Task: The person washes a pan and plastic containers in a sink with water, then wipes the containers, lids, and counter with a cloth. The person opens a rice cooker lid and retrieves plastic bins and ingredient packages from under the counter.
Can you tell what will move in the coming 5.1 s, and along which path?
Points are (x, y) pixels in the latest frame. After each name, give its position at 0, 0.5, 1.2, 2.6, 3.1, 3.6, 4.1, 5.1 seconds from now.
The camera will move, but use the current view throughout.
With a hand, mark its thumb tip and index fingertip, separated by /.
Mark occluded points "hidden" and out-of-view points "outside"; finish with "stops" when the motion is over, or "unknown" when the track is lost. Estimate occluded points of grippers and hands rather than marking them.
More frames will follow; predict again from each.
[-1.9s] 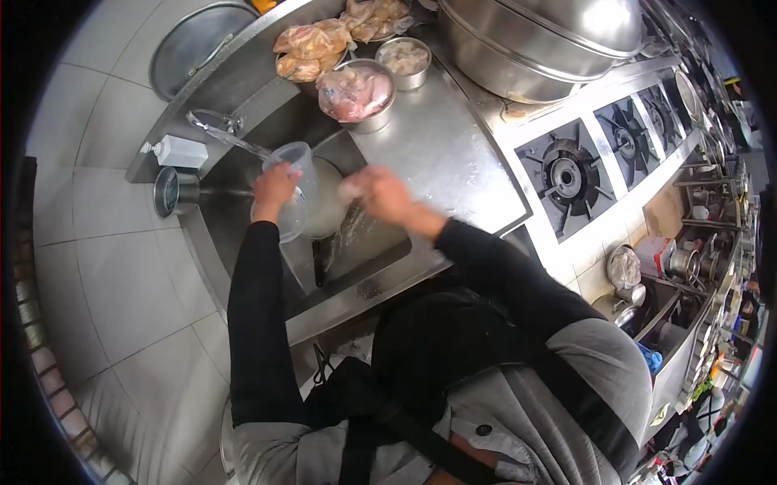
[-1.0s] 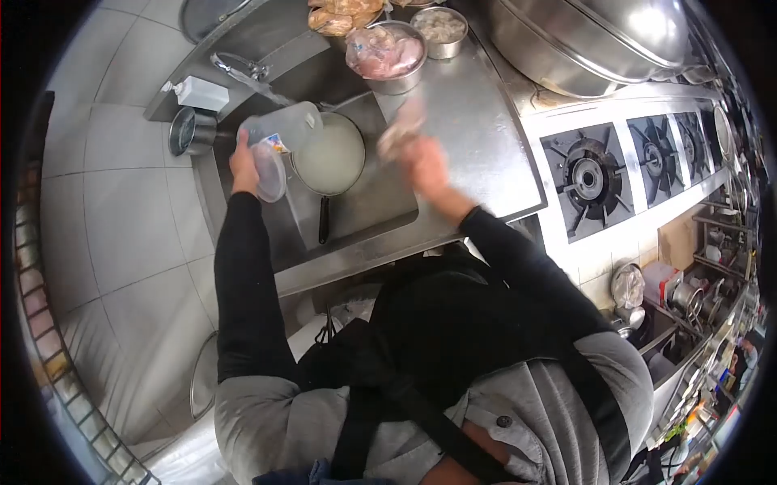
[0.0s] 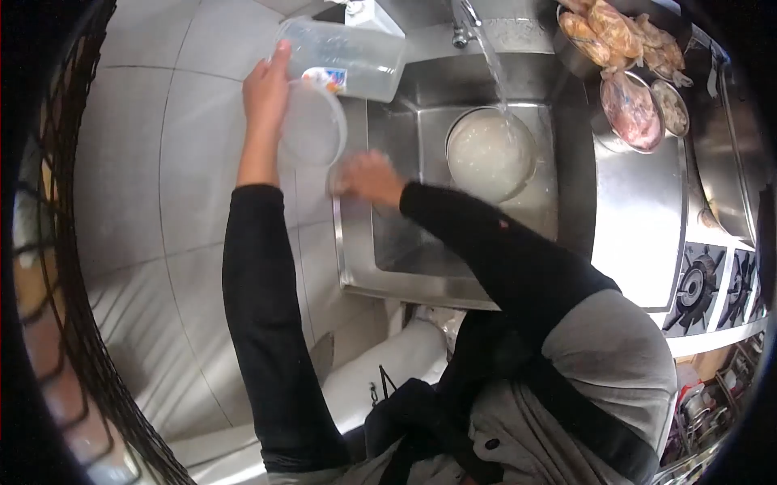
tall clear plastic container with sticker: (342, 61) (497, 98) (482, 107) (495, 111) (492, 154) (582, 195) (635, 249) (635, 249)
round clear plastic lid: (311, 126) (435, 130) (468, 169) (591, 189) (654, 185) (688, 196) (676, 194) (652, 190)
beige wiping rag: (344, 177) (561, 189) (665, 249) (665, 249) (665, 249) (665, 249) (665, 249) hidden
left hand: (284, 45)/(287, 76) (486, 85)/(472, 81) (457, 112)/(462, 122) (497, 122)/(483, 116) (465, 153)/(472, 146) (584, 211)/(592, 165) (622, 214)/(628, 189) (475, 49)/(490, 53)
right hand: (349, 188)/(348, 175) (577, 195)/(577, 185) (494, 76)/(494, 73) (623, 173)/(621, 175) (679, 231)/(689, 210) (707, 232)/(714, 224) (697, 177)/(687, 135) (478, 41)/(480, 60)

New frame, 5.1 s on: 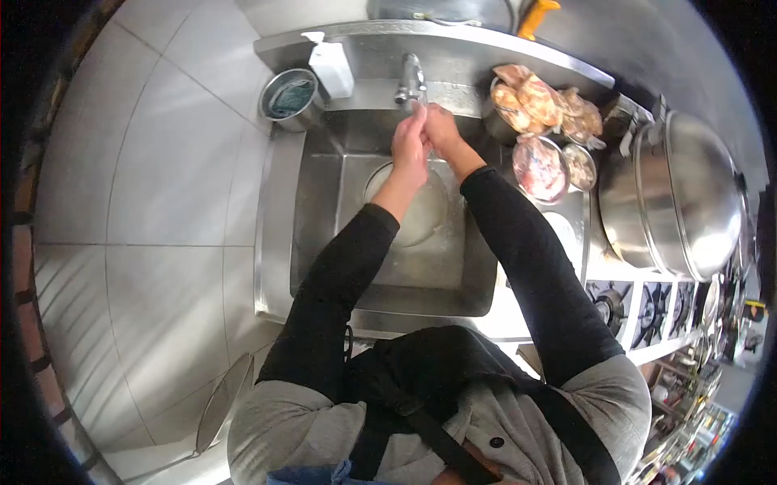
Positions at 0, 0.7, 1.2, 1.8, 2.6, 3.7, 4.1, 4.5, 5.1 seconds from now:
tall clear plastic container with sticker: (535, 284) (535, 284) (535, 284) (535, 284) (535, 284) (535, 284) (537, 283) (406, 202) (343, 194)
blue and green sponge: (290, 98) (290, 98) (290, 98) (290, 98) (290, 98) (290, 98) (290, 98) (290, 98) (272, 88)
left hand: (414, 109)/(426, 114) (408, 165)/(402, 162) (320, 205)/(321, 201) (348, 206)/(352, 201) (342, 97)/(346, 110) (394, 175)/(398, 180) (445, 116)/(446, 118) (384, 203)/(386, 173) (324, 189)/(320, 176)
right hand: (419, 102)/(415, 118) (410, 131)/(414, 131) (415, 190)/(395, 172) (284, 250)/(289, 247) (361, 262)/(359, 252) (438, 174)/(440, 168) (558, 269)/(554, 254) (387, 154)/(405, 151) (276, 94)/(276, 86)

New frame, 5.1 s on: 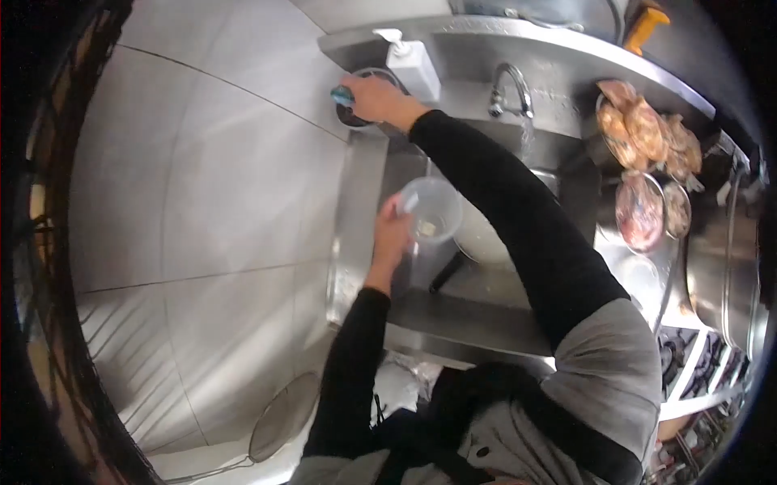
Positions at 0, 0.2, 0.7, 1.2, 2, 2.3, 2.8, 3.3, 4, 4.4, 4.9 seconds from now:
tall clear plastic container with sticker: (429, 212) (461, 199) (520, 194) (501, 204) (473, 237) (470, 249) (475, 240) (482, 242) (516, 182) (527, 162) (444, 198)
blue and green sponge: (344, 96) (480, 129) (554, 193) (523, 209) (468, 236) (459, 203) (462, 221) (464, 237) (505, 245) (546, 254) (364, 96)
left hand: (408, 213)/(404, 196) (447, 177)/(450, 166) (508, 178)/(507, 166) (493, 198)/(490, 185) (440, 246)/(444, 239) (432, 255)/(436, 254) (438, 234)/(447, 235) (452, 228)/(471, 231) (539, 184)/(529, 167) (524, 196)/(520, 188) (411, 226)/(422, 225)
right hand: (349, 103)/(349, 92) (466, 135)/(482, 130) (549, 201)/(576, 200) (478, 218)/(472, 204) (470, 256)/(486, 240) (465, 231)/(469, 208) (520, 235)/(507, 238) (481, 262)/(485, 245) (518, 260)/(517, 257) (548, 267)/(555, 256) (407, 109)/(406, 116)

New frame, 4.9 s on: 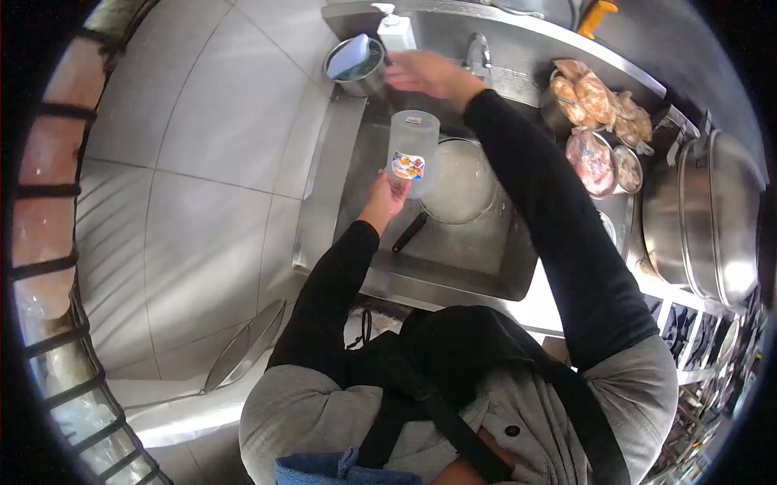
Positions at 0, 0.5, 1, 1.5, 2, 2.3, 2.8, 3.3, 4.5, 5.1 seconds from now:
tall clear plastic container with sticker: (413, 153) (477, 144) (409, 171) (392, 175) (386, 177) (362, 171) (434, 147) (570, 234) (431, 183) (413, 136)
round clear plastic lid: (606, 227) (606, 227) (606, 227) (581, 201) (467, 115) (499, 182) (552, 221) (619, 255) (625, 316) (570, 443)
left hand: (381, 172)/(391, 173) (476, 138)/(478, 139) (380, 177)/(385, 179) (376, 175)/(389, 176) (341, 181)/(360, 179) (363, 187)/(372, 187) (451, 168)/(458, 170) (547, 191)/(548, 195) (444, 146)/(450, 119) (468, 110)/(467, 101)
right hand: (393, 53)/(390, 64) (465, 93)/(464, 99) (588, 222)/(592, 219) (590, 220)/(594, 212) (466, 102)/(468, 92) (497, 174)/(496, 164) (562, 231)/(566, 224) (636, 273)/(633, 266) (630, 330)/(638, 321) (566, 446)/(569, 446)

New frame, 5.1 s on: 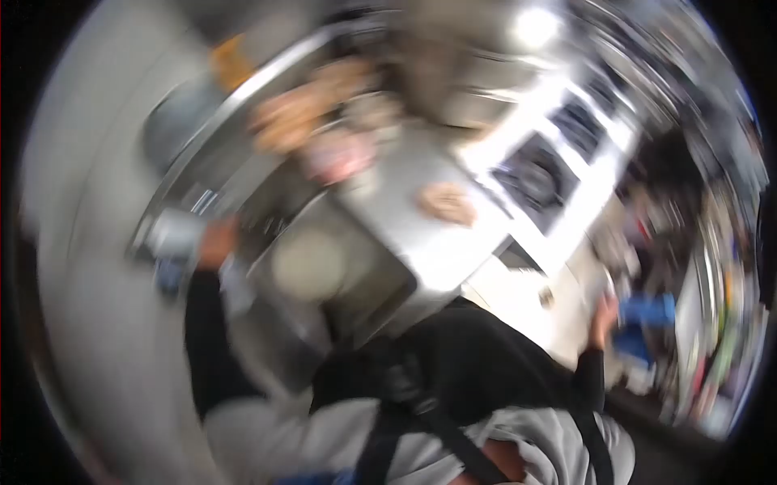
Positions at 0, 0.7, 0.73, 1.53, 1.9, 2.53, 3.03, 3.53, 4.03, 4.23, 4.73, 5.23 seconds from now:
tall clear plastic container with sticker: (234, 285) (485, 185) (496, 181) (639, 136) (631, 205) (643, 211) (683, 239) (695, 231) (708, 221) (708, 223) (680, 224) (712, 228)
round clear plastic lid: (607, 286) (624, 306) (622, 311) (656, 349) (593, 367) (683, 321) (688, 315) stops
pale green cloth: hidden (693, 352) (693, 352) (693, 352) (693, 352) (693, 352) (695, 347) (714, 228) (683, 245) (708, 246) (705, 236) (707, 211)
left hand: (239, 230)/(234, 225) (440, 181)/(432, 179) (448, 179)/(440, 177) (645, 148)/(640, 152) (638, 185)/(632, 187) (644, 208)/(641, 207) (687, 230)/(683, 229) (703, 233)/(701, 235) (705, 214)/(701, 214) (704, 234)/(703, 230) (677, 216)/(678, 204) (713, 236)/(717, 223)
right hand: (603, 296)/(606, 291) (628, 311)/(631, 306) (626, 313)/(628, 309) (663, 356)/(660, 358) (603, 372)/(601, 372) (694, 327)/(690, 332) (695, 338)/(697, 342) (713, 234)/(713, 228) (690, 240)/(686, 237) (715, 242)/(709, 237) (708, 235)/(705, 230) (704, 222)/(704, 215)

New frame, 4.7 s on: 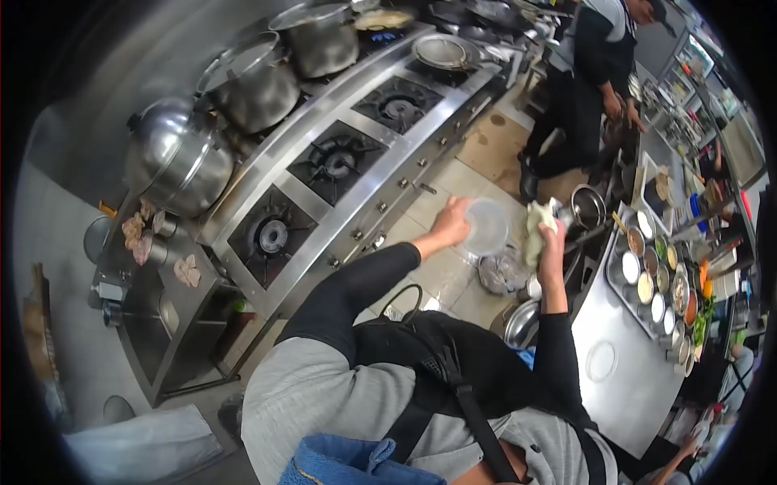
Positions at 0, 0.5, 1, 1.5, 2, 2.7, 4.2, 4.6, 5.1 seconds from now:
tall clear plastic container with sticker: (482, 227) (533, 207) (530, 195) (527, 189) (526, 195) (497, 196) (631, 400) (646, 370) (655, 357)
round clear plastic lid: (600, 360) (600, 360) (600, 360) (600, 360) (600, 360) (600, 360) (600, 360) (592, 337) (547, 279)
pale green cloth: (538, 230) (522, 180) (521, 168) (519, 165) (520, 168) (505, 231) (614, 441) (645, 398) (598, 376)
left hand: (463, 217)/(466, 197) (523, 225)/(520, 194) (508, 160)/(522, 164) (505, 164)/(534, 174) (492, 172)/(499, 179) (495, 177)/(500, 176) (598, 358)/(598, 349) (608, 320)/(603, 315) (557, 255)/(552, 268)
right hand: (541, 226)/(542, 218) (515, 206)/(520, 192) (516, 180)/(513, 170) (512, 182)/(516, 168) (524, 187)/(519, 170) (528, 207)/(512, 195) (635, 431)/(637, 423) (663, 389)/(655, 395) (591, 377)/(602, 371)

